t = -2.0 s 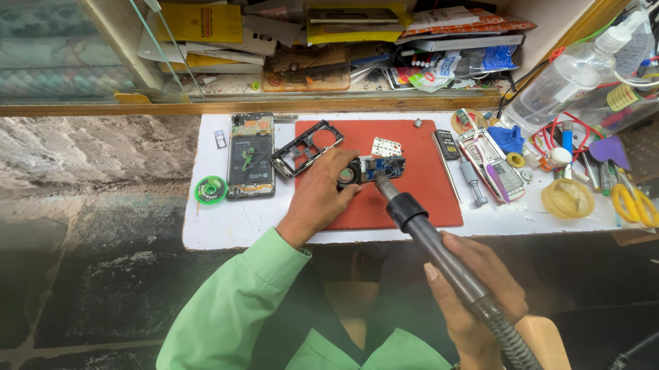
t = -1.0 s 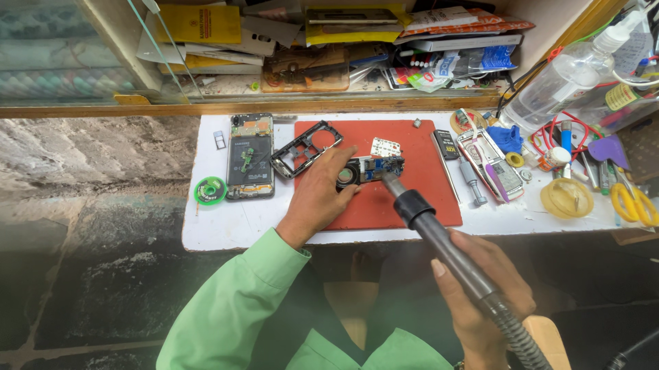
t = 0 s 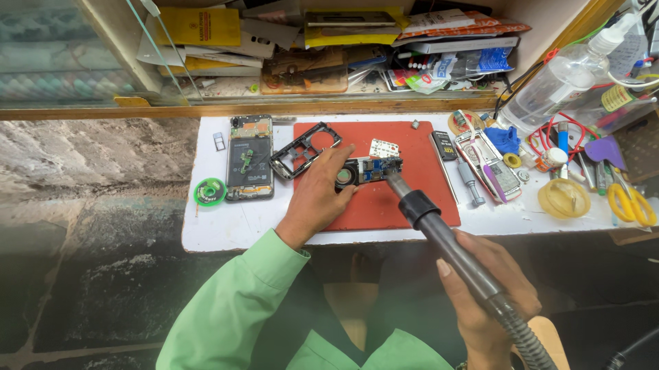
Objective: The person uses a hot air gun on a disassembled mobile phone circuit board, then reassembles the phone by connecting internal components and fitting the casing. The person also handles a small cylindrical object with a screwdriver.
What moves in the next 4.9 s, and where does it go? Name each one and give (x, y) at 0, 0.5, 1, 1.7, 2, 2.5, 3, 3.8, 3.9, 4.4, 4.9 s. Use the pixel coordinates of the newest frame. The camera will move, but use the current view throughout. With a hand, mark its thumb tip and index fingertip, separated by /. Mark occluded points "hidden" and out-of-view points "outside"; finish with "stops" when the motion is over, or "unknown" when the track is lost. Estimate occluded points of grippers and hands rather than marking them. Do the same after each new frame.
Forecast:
hot air gun: (446, 244) (442, 244) (445, 244) (458, 241) (457, 242) (455, 246) (456, 246) (474, 234) (474, 230) (483, 225) (466, 235)
right hand: (444, 259)/(464, 234) (442, 261)/(461, 234) (443, 260)/(463, 235) (455, 257)/(476, 231) (455, 258)/(474, 233) (453, 261)/(472, 234) (453, 261)/(474, 236) (479, 253)/(492, 233) (484, 251)/(491, 231) (498, 242)/(500, 219) (469, 249)/(485, 226)

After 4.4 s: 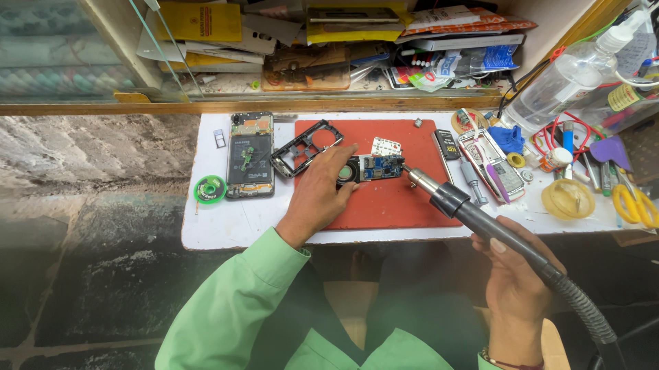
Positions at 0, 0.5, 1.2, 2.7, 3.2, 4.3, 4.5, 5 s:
hot air gun: (486, 225) (469, 235) (450, 250) (435, 242) (444, 239) (446, 243) (444, 239) (450, 240)
right hand: (501, 243)/(504, 219) (472, 249)/(488, 226) (451, 264)/(470, 238) (434, 259)/(453, 232) (442, 255)/(461, 228) (445, 258)/(464, 232) (443, 254)/(462, 229) (450, 256)/(471, 230)

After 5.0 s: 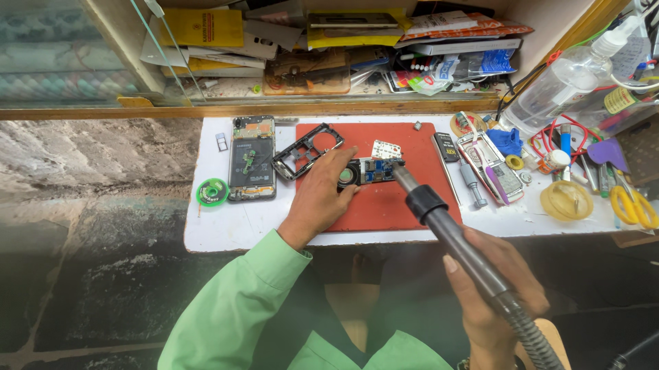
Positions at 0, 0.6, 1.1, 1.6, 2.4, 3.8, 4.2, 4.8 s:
right hand: (451, 255)/(472, 229) (458, 259)/(479, 232) (459, 257)/(477, 230) (452, 261)/(471, 233) outside outside unknown

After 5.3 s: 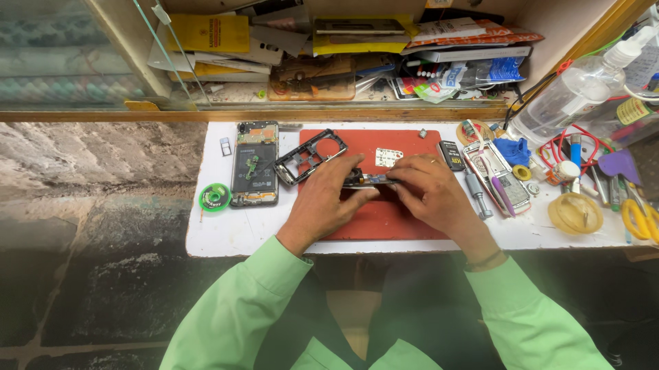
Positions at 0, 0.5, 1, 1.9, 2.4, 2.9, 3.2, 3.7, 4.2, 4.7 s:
left hand: (368, 192)/(359, 158) (357, 182)/(357, 162) (370, 201)/(360, 158) (365, 195)/(356, 162) stops
right hand: (396, 188)/(391, 175) (406, 171)/(403, 161) (399, 181)/(399, 162) (389, 194)/(401, 148) (384, 201)/(397, 151) (407, 179)/(425, 149) (440, 158)/(446, 180) (435, 160)/(441, 158) (424, 167)/(431, 160) (403, 187)/(397, 176)

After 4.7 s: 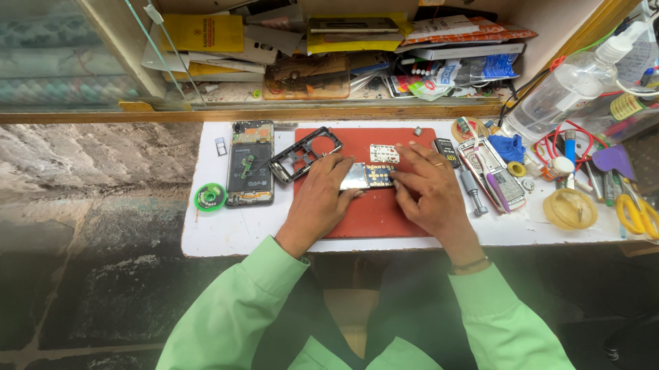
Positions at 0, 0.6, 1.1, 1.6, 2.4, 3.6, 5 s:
blue phone circuit board with screen: (366, 176) (368, 175) (367, 177) (368, 178) (363, 176) (367, 172) (383, 142)
white keypad dome sheet: (384, 153) (384, 153) (384, 153) (385, 153) (393, 142) (414, 127) (445, 104)
left hand: (360, 193)/(351, 159) (360, 193)/(352, 158) (362, 194)/(351, 155) (359, 186)/(352, 155) (360, 129)/(351, 134) (387, 190)/(374, 161) (377, 113)/(390, 111)
right hand: (397, 185)/(391, 173) (412, 169)/(409, 156) (394, 160)/(390, 142) (391, 160)/(387, 131) (399, 153)/(402, 127) (420, 135)/(422, 123) (457, 102)/(462, 90)

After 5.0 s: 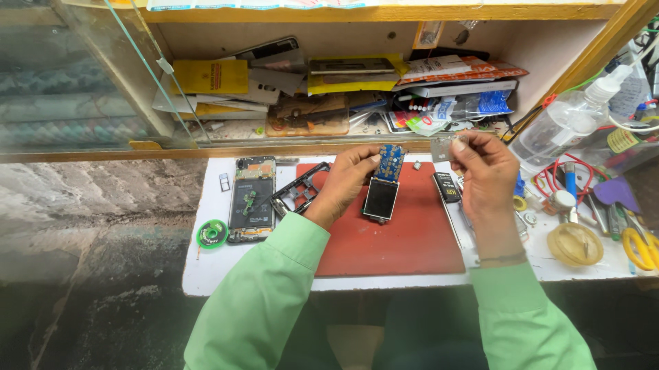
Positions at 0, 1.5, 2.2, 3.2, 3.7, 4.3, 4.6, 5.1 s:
white keypad dome sheet: (444, 148) (394, 161) (385, 167) (386, 164) (385, 165) (391, 156) (390, 158) (385, 163)
left hand: (378, 155)/(391, 152) (372, 153)/(376, 153) stops
right hand: (456, 146)/(460, 134) (410, 156)/(412, 146) (398, 159)/(396, 149) (398, 163)/(414, 144) (398, 163)/(414, 141) (409, 156)/(422, 140) (405, 159)/(419, 142) (395, 161)/(410, 143)

